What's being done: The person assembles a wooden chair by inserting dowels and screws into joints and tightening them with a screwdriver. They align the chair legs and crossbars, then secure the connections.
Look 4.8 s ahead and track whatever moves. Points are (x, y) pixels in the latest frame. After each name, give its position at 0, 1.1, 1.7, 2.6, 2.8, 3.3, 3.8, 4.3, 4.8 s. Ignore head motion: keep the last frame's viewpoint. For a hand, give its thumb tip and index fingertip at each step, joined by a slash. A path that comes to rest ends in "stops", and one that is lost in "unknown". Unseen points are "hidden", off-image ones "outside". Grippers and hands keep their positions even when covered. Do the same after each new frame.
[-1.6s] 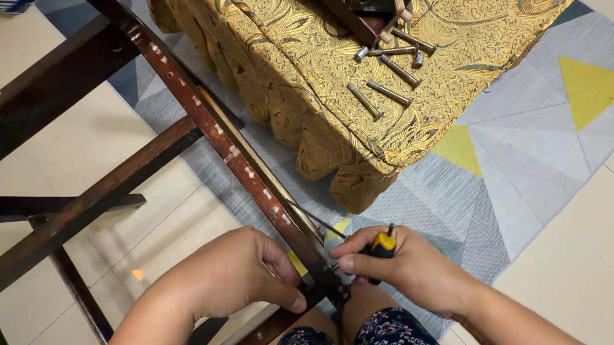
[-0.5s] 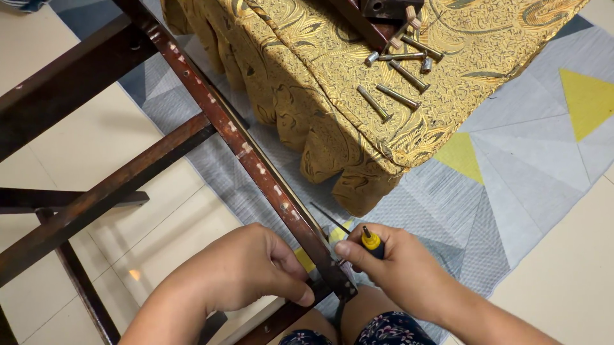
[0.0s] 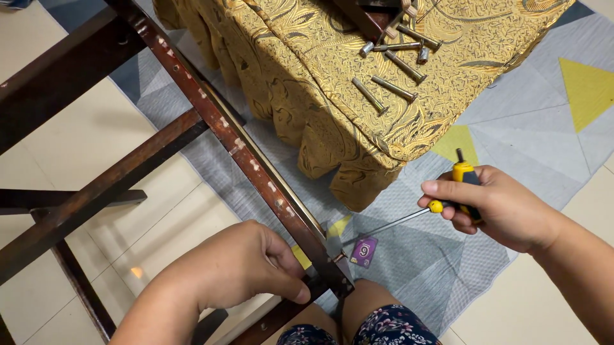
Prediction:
yellow and black T-handle screwdriver: (455, 196) (453, 193) (448, 199) (447, 186) (448, 179) (449, 182) (445, 190) (447, 200) (451, 198)
metal bolt: (339, 257) (339, 259) (341, 258) (341, 262) (340, 260) (339, 259) (339, 269) (339, 264) (340, 269)
left hand: (308, 300)/(292, 289) (306, 300)/(293, 289) (307, 298)/(293, 288) (309, 300)/(295, 290) (306, 299)/(297, 284) (308, 319)/(298, 288) (315, 330)/(301, 294) (311, 327)/(303, 288) (313, 324)/(302, 290)
right hand: (431, 183)/(430, 203) (431, 184)/(426, 198) (425, 191)/(424, 205) (457, 162)/(438, 152) (468, 155)/(455, 138) (490, 196)/(450, 157) (456, 162)/(444, 163) (457, 194)/(459, 203) (466, 185)/(452, 187)

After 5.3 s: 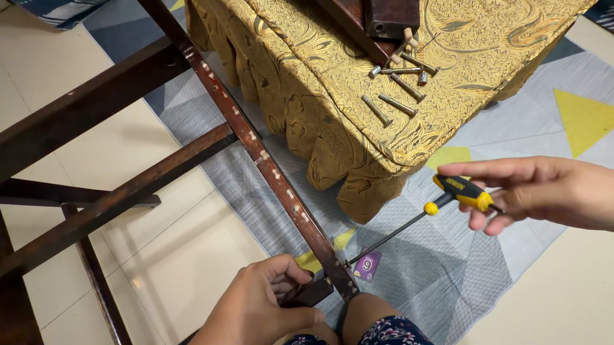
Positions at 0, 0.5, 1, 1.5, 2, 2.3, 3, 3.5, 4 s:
yellow and black T-handle screwdriver: (446, 198) (446, 203) (453, 199) (449, 197) (451, 202) (457, 209) (452, 202) (446, 204) (447, 209)
left hand: (318, 319)/(309, 286) (319, 322)/(308, 291) (325, 303)/(328, 244) (328, 307)/(341, 264) (331, 312)/(343, 263) (332, 311)/(335, 241) (329, 308)/(332, 246) stops
right hand: (488, 194)/(452, 177) (467, 176)/(442, 180) (474, 190)/(454, 173) (486, 202)/(450, 180) (473, 176)/(450, 181) (480, 200)/(463, 196) (468, 194)/(454, 191) (465, 187)/(444, 191) (456, 191)/(448, 181)

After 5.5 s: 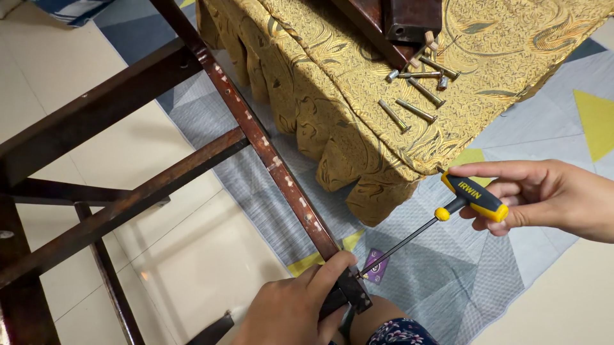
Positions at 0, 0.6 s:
right hand: (495, 223)/(457, 175) (508, 209)/(459, 186)

